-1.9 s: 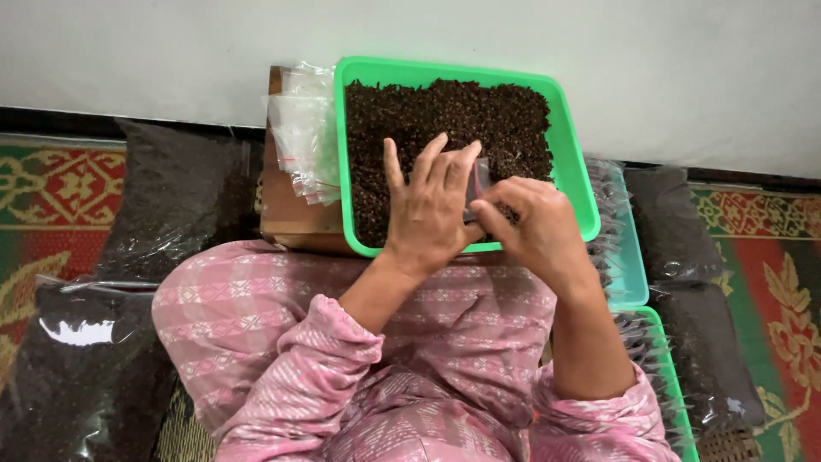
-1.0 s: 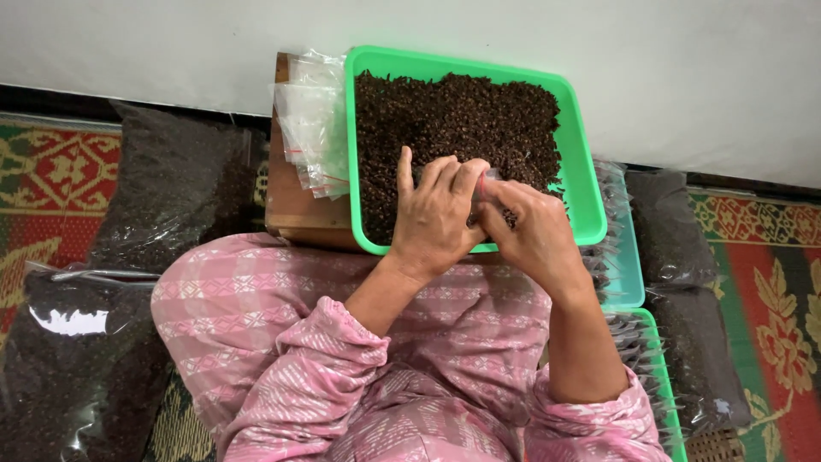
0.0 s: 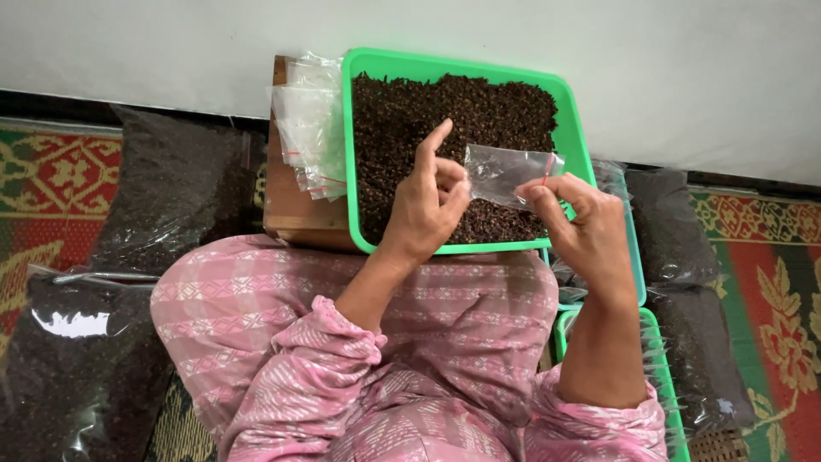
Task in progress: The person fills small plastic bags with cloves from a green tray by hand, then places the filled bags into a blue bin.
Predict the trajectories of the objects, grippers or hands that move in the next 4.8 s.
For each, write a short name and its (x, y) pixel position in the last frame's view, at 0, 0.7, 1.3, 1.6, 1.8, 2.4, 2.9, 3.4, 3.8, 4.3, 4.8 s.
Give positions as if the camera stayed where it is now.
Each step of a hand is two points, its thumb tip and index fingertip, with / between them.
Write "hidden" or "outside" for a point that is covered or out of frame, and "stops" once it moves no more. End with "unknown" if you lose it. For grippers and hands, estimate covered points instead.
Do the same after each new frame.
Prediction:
small clear zip bag: (512, 176) (484, 183) (471, 184) (470, 191) (469, 189) (464, 184) (458, 177) stops
left hand: (466, 185)/(445, 123) (505, 223)/(476, 132) (473, 213)/(474, 154) (487, 216)/(473, 156) (488, 214)/(472, 155) (484, 211)/(461, 151) (482, 201)/(452, 146) stops
right hand: (534, 191)/(523, 196) (483, 201)/(485, 198) (463, 207)/(469, 196) (542, 207)/(555, 159) (547, 222)/(566, 184) (498, 188)/(499, 155) (475, 177)/(468, 146) (475, 171)/(461, 137) (526, 145)/(538, 119) (509, 186)/(512, 158) (487, 172)/(474, 144)

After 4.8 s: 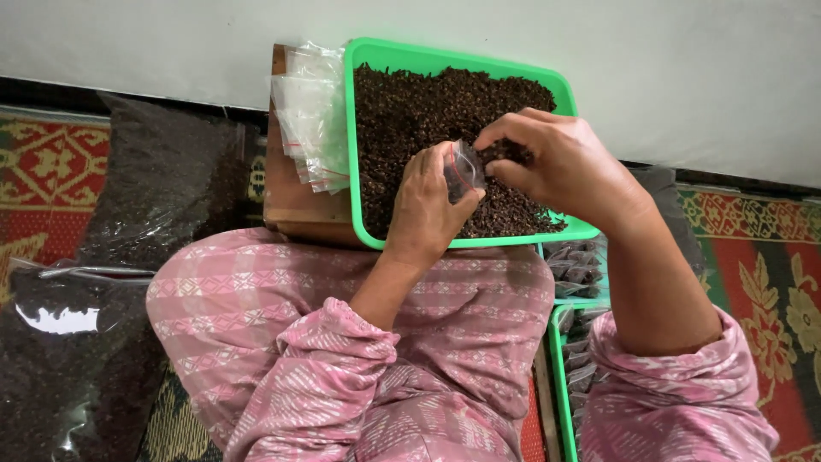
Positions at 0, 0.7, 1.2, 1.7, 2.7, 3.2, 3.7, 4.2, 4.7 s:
small clear zip bag: (462, 172) (447, 176) (441, 181) (432, 181) (412, 190) (481, 138) (488, 161) stops
left hand: (481, 194)/(453, 146) (470, 180)/(449, 159) (463, 177)/(445, 163) (452, 173)/(438, 157) (437, 178)/(414, 166) (508, 136)/(490, 106) (496, 187)/(490, 125) (500, 185)/(493, 131) (501, 184)/(487, 133)
right hand: (492, 168)/(480, 140) (410, 115)/(404, 86) (444, 124)/(451, 113) (425, 129)/(421, 104) (411, 194)/(402, 172) (481, 174)/(484, 159) (527, 183)/(532, 131) (536, 162)/(529, 133) (533, 158)/(518, 114)

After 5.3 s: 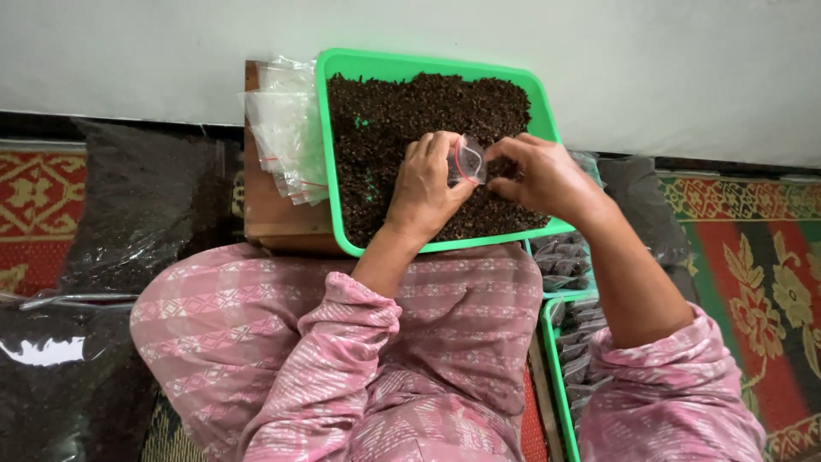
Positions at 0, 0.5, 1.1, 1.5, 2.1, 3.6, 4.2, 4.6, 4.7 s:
small clear zip bag: (466, 162) (460, 161) (463, 157) (461, 157) (462, 155) (470, 151) (626, 142) (653, 215) (636, 233)
left hand: (475, 180)/(461, 146) (472, 182)/(455, 144) (469, 179)/(454, 151) (467, 178)/(452, 151) (469, 183)/(452, 151) (490, 175)/(469, 143) (497, 181)/(499, 150) (504, 186)/(513, 169) (506, 188)/(514, 170)
right hand: (493, 187)/(489, 156) (476, 169)/(463, 133) (493, 205)/(493, 171) (500, 164)/(493, 140) (490, 203)/(493, 175) (492, 158)/(492, 126) (658, 133)/(662, 127) (669, 219)/(668, 220) (652, 236)/(649, 237)

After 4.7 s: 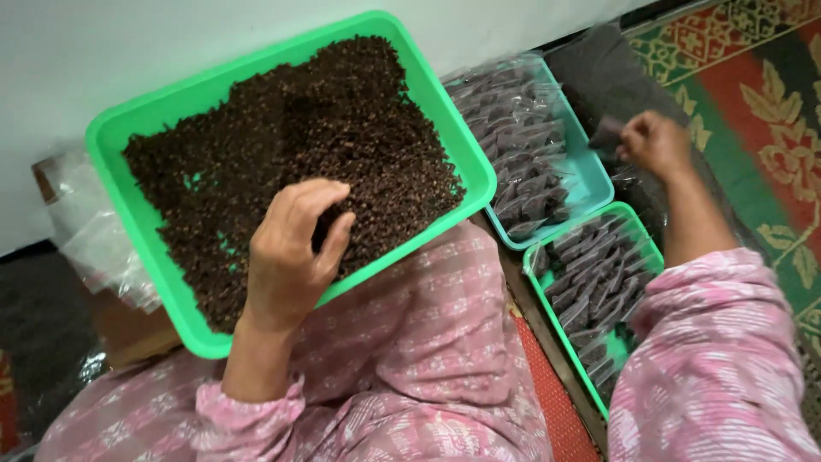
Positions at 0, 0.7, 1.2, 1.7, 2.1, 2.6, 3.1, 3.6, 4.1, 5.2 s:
small clear zip bag: (608, 133) (564, 160) (555, 169) (548, 149) (551, 144) hidden hidden hidden hidden hidden
small clear zip bag: (103, 244) (103, 244) (103, 244) (103, 244) (103, 244) (103, 244) (103, 244) (103, 244) (103, 244) (67, 246)
left hand: (346, 214)/(343, 192) (344, 211)/(333, 190) (349, 213)/(341, 192) (349, 212)/(343, 192) (350, 207)/(348, 192) (322, 212)/(338, 207) (170, 282)/(187, 261) (175, 301)/(138, 281) (129, 278)/(102, 248) (139, 257)/(117, 263)
right hand: (626, 131)/(624, 133) (578, 154)/(595, 132) (557, 168)/(569, 159) (557, 150)/(559, 143) (559, 140)/(560, 133) (577, 123)/(577, 107) (341, 217)/(318, 210) (330, 219)/(312, 208) (326, 221)/(309, 209) (322, 220)/(308, 208)

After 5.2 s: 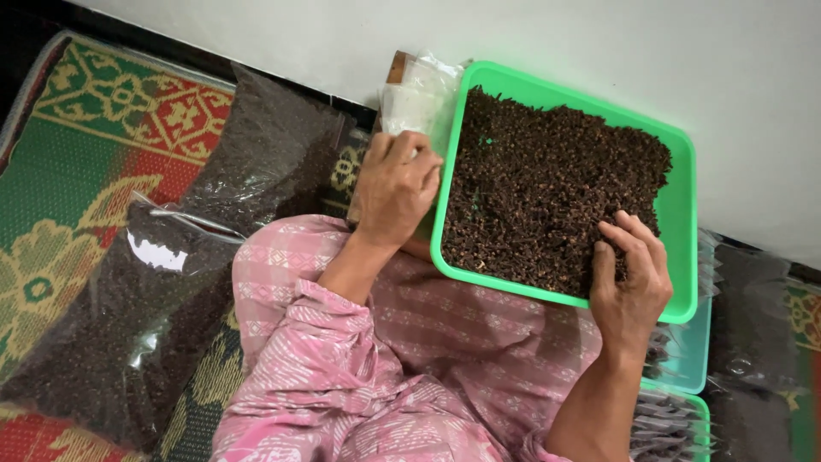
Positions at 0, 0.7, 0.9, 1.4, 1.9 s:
small clear zip bag: (410, 121) (429, 174) (480, 205) (564, 230) (566, 269)
left hand: (437, 163)/(434, 157) (408, 156)/(412, 152) (461, 165)/(459, 161) (558, 209)/(556, 200) (552, 269)/(603, 195)
right hand: (605, 243)/(604, 227) (610, 241)/(613, 222) (630, 239)/(636, 218) (574, 262)/(605, 217) (584, 272)/(610, 211)

